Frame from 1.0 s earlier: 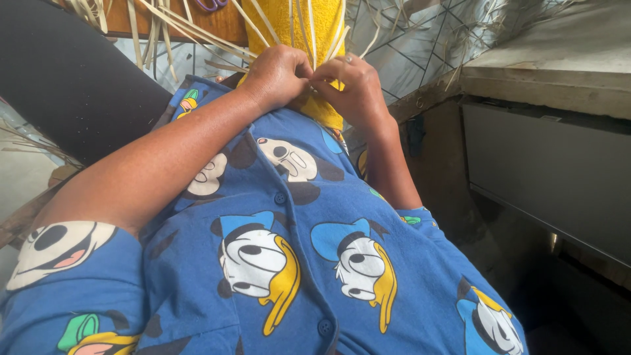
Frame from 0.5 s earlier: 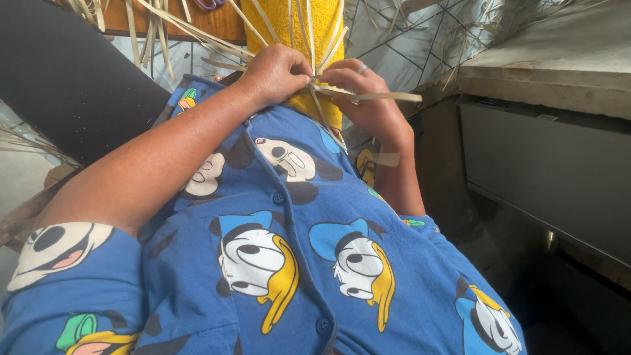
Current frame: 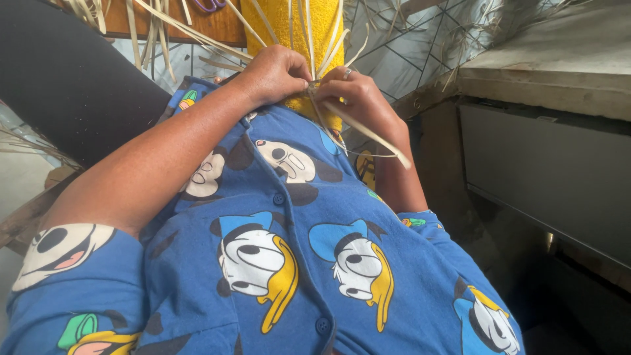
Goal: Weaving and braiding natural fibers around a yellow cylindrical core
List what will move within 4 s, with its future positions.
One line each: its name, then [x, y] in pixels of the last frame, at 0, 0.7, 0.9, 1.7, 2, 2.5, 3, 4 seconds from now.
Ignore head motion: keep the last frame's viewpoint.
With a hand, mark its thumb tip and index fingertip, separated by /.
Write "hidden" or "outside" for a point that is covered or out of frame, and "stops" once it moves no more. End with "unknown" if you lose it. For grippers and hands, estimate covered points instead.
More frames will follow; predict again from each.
left hand: [301, 86]/[307, 83] [305, 81]/[300, 83] [307, 76]/[306, 80] [303, 69]/[294, 75] [299, 90]/[301, 87] [295, 96]/[305, 94] [299, 94]/[307, 90] [298, 85]/[307, 86]
right hand: [322, 104]/[318, 98] [317, 88]/[319, 79] [317, 87]/[323, 84] [322, 109]/[309, 96] [318, 111]/[310, 98] [312, 83]/[318, 89] [321, 99]/[320, 93] [316, 100]/[313, 94]

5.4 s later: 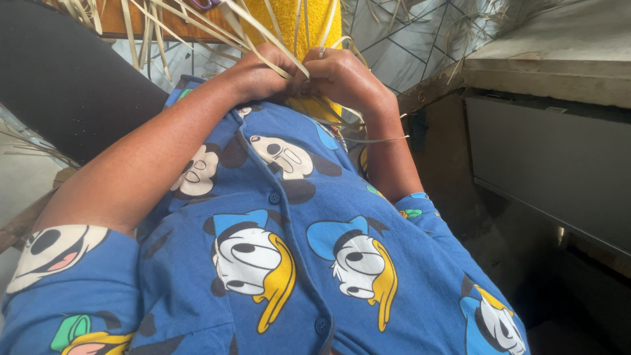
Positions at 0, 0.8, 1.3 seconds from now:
right hand: [309, 92]/[298, 84] [314, 100]/[307, 94] [300, 87]/[298, 82]

